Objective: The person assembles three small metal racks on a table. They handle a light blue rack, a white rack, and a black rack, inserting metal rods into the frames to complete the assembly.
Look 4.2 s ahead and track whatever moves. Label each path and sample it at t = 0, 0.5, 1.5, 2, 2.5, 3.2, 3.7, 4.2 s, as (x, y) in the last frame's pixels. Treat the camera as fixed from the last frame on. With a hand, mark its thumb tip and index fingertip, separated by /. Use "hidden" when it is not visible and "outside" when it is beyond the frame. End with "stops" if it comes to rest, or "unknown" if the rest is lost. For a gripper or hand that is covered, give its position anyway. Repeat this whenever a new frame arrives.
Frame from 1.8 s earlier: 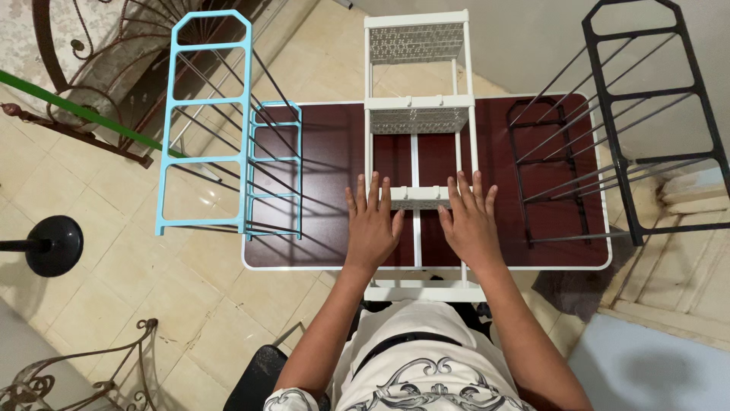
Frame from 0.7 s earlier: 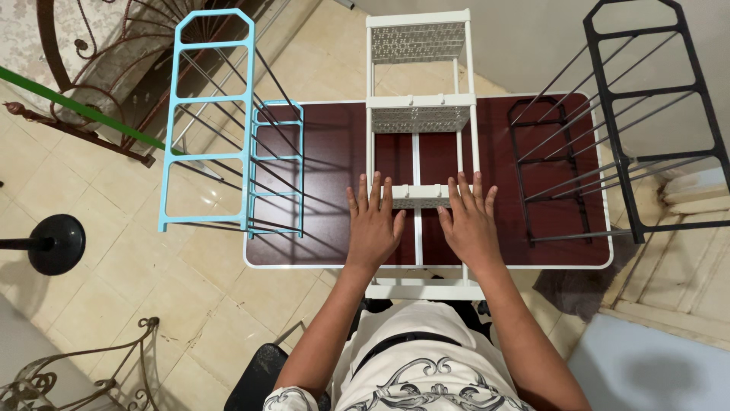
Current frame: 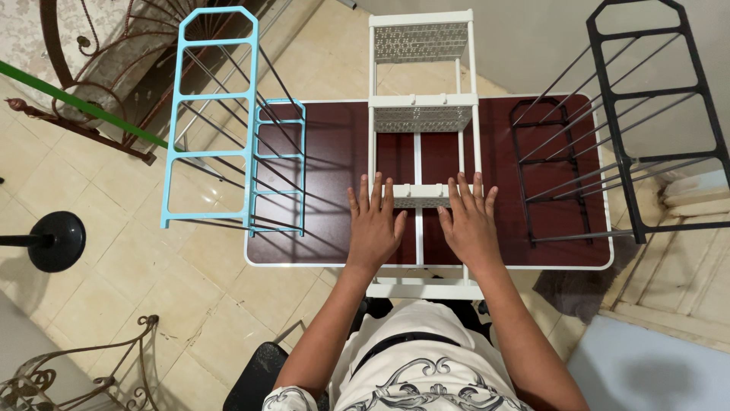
light blue shoe rack: (242, 139) (242, 139) (242, 139) (242, 139) (242, 139) (246, 169) (267, 185) (276, 194)
left hand: (403, 211)/(386, 180) (404, 214)/(386, 180) (346, 244)/(319, 207) (283, 248)/(253, 218) (243, 259)/(227, 226) (208, 258)/(219, 241) (194, 257)/(196, 246) (190, 276)/(185, 245)
right hand: (438, 209)/(452, 181) (438, 210)/(451, 181) (399, 234)/(410, 204) (346, 249)/(356, 220) (296, 258)/(310, 230) (302, 254)/(301, 244) (322, 262)/(321, 251) (328, 262)/(324, 258)

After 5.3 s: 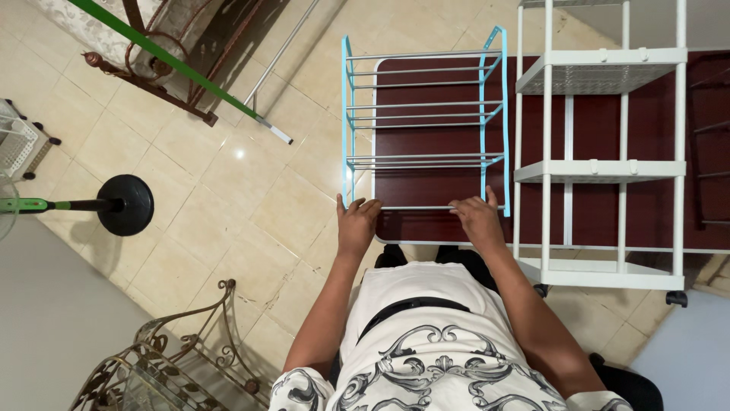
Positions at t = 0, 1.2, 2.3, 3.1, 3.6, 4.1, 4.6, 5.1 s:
light blue shoe rack: (425, 128) (422, 126) (427, 121) (469, 101) (455, 98) (438, 100) (430, 101) (431, 107)
left hand: (372, 214)/(380, 201) (423, 209)/(427, 201) (405, 192)/(411, 189) (420, 193)/(425, 185) (408, 196)/(410, 188) (395, 198)/(397, 187) (391, 206)/(388, 175) (413, 216)/(411, 182)
right hand: (455, 209)/(451, 205) (487, 223)/(499, 201) (518, 189)/(507, 184) (521, 177)/(504, 167) (465, 189)/(463, 176) (474, 193)/(472, 176) (475, 193)/(469, 173) (475, 204)/(480, 177)

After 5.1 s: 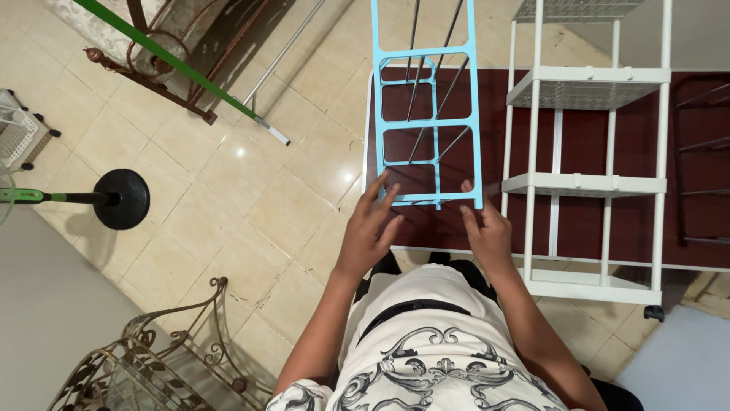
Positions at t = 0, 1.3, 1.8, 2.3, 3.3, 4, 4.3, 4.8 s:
light blue shoe rack: (421, 112) (402, 130) (394, 132) (413, 129) (432, 133) (428, 131) (425, 129) (418, 130)
left hand: (400, 219)/(399, 185) (392, 238)/(384, 204) (358, 229)/(365, 203) (337, 222)/(347, 199) (365, 214)/(363, 197) (408, 214)/(409, 198) (414, 213)/(417, 203) (392, 204)/(399, 200)
right hand: (462, 209)/(468, 183) (435, 218)/(432, 212) (431, 218)/(432, 208) (458, 214)/(455, 212) (467, 216)/(465, 209) (502, 225)/(511, 198) (494, 215)/(497, 202) (490, 211)/(488, 211)

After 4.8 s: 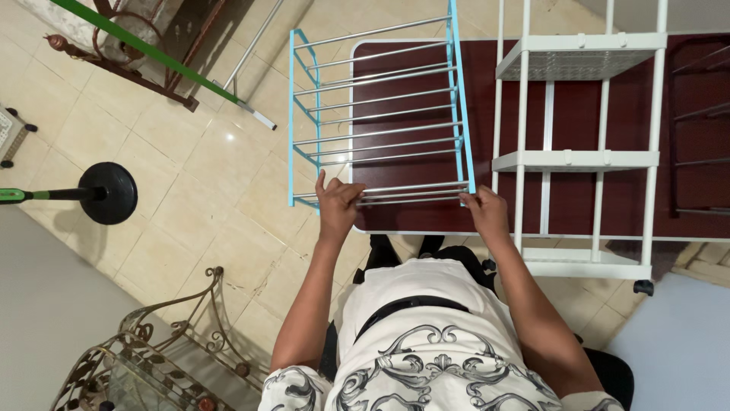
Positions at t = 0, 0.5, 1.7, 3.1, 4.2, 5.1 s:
light blue shoe rack: (382, 114) (411, 108) (414, 96) (399, 107) (389, 107) (387, 107)
left hand: (358, 192)/(364, 187) (365, 194)/(368, 187) (381, 198)/(381, 182) (407, 208)/(409, 191) (351, 211)/(353, 199) (343, 207)/(345, 204)
right hand: (462, 194)/(461, 194) (514, 167)/(512, 154) (444, 189)/(438, 175) (444, 200)/(448, 187) (433, 199)/(430, 192) (442, 198)/(442, 188)

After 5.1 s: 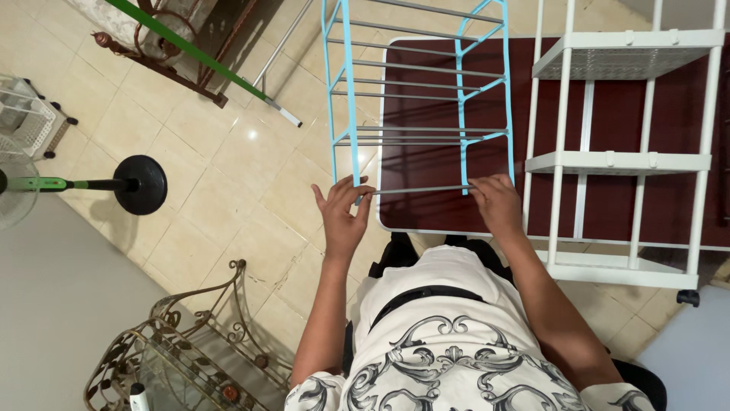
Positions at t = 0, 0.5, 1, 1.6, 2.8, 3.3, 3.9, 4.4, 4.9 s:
light blue shoe rack: (417, 97) (441, 100) (443, 102) (449, 102) (457, 113) (479, 100) (478, 93) (476, 86) (457, 90)
left hand: (371, 196)/(373, 193) (366, 191)/(367, 188) (368, 189)/(370, 183) (415, 196)/(419, 177) (398, 196)/(412, 188) (404, 190)/(415, 184) (404, 200)/(411, 183) (419, 186)/(419, 168) (429, 191)/(429, 162)
right hand: (468, 191)/(468, 180) (479, 191)/(479, 185) (479, 191)/(481, 184) (543, 194)/(541, 178) (539, 192)/(533, 179) (551, 184)/(545, 173) (502, 185)/(495, 171) (472, 185)/(475, 170) (450, 184)/(449, 169)

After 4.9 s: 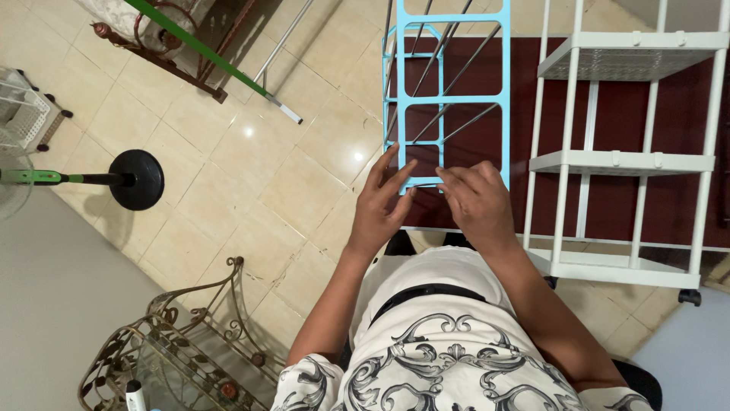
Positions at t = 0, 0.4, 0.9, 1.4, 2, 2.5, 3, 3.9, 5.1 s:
light blue shoe rack: (441, 89) (435, 87) (446, 81) (473, 75) stops
white wheeled shelf rack: (625, 108) (625, 108) (625, 108) (625, 108) (625, 108) (625, 108) (618, 95) (573, 99) (633, 71)
left hand: (416, 190)/(416, 161) (396, 185)/(400, 160) (399, 185)/(404, 158) (468, 212)/(480, 184) (521, 218)/(522, 193) (524, 219)/(519, 191) (516, 218)/(506, 182) (482, 207)/(474, 188) (600, 201)/(596, 172)
right hand: (436, 184)/(436, 168) (463, 184)/(464, 168) (483, 196)/(488, 176) (551, 202)/(562, 180) (644, 219)/(657, 198) (664, 214)/(689, 187) (659, 212)/(678, 189) (619, 208)/(633, 180) (621, 217)/(611, 209)

